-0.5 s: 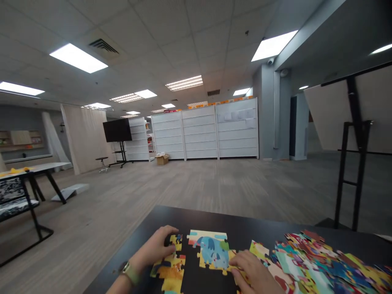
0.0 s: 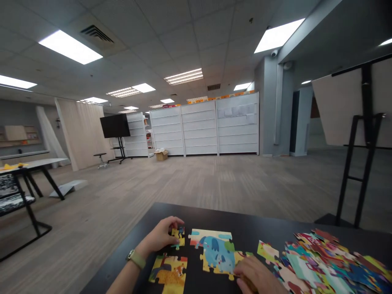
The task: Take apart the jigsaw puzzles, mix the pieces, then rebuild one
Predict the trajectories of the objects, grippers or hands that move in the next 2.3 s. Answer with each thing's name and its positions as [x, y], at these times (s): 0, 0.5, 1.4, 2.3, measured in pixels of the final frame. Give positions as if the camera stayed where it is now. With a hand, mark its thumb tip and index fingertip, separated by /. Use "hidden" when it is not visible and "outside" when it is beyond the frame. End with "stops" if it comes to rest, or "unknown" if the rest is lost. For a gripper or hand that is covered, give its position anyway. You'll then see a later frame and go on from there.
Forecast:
small yellow puzzle section with blue figure: [178, 236] [204, 279] [198, 283] [181, 291]
left hand: [177, 243]/[182, 225] [201, 272]/[202, 250] [169, 290]/[176, 259] outside/[178, 257]

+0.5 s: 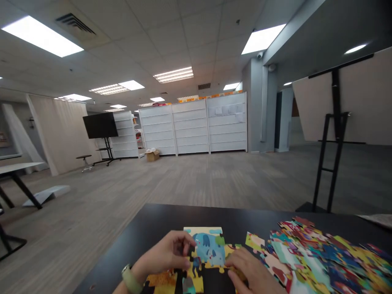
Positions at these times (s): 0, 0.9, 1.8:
small yellow puzzle section with blue figure: [194, 274] [189, 278] [172, 289]
left hand: [192, 267]/[193, 246] [160, 290]/[167, 257] outside/[169, 255]
right hand: [231, 269]/[224, 271] outside/[198, 282] outside

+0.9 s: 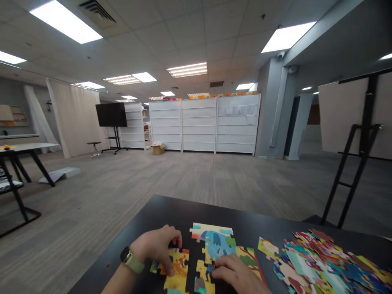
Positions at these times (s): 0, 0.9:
small yellow puzzle section with blue figure: [204, 276] [185, 283]
left hand: [172, 282]/[178, 251] [171, 292]/[181, 250]
right hand: outside/[212, 281] outside

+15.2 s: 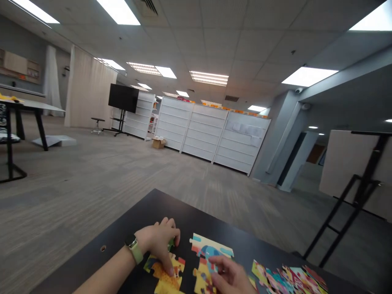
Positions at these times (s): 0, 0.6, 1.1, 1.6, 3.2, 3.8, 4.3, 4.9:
yellow-orange puzzle section with lion and tree: [169, 274] [171, 287] [174, 281] [170, 284] [176, 265] [179, 260] [168, 254] [168, 254]
small yellow puzzle section with blue figure: hidden outside outside outside [197, 271] [198, 269] [205, 290] [205, 290]
left hand: [171, 284]/[175, 249] [171, 281]/[175, 248] outside/[181, 250] outside/[180, 264] [177, 285]/[187, 255] [186, 284]/[192, 259] [186, 279]/[200, 264] outside/[215, 275]

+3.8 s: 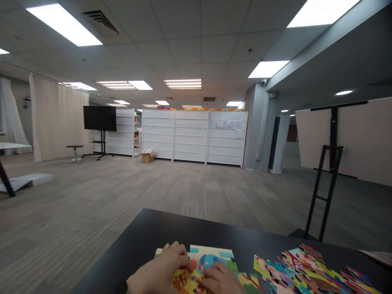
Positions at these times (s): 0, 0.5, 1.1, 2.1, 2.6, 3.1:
yellow-orange puzzle section with lion and tree: [181, 279] [168, 276] stops
small yellow puzzle section with blue figure: [196, 285] outside stops
left hand: outside/[190, 275] outside/[201, 277] outside/[213, 286] outside/[196, 289] outside/[186, 285] outside
right hand: [205, 290]/[201, 289] [204, 289]/[195, 280] [213, 291]/[211, 259] [216, 293]/[213, 258] stops

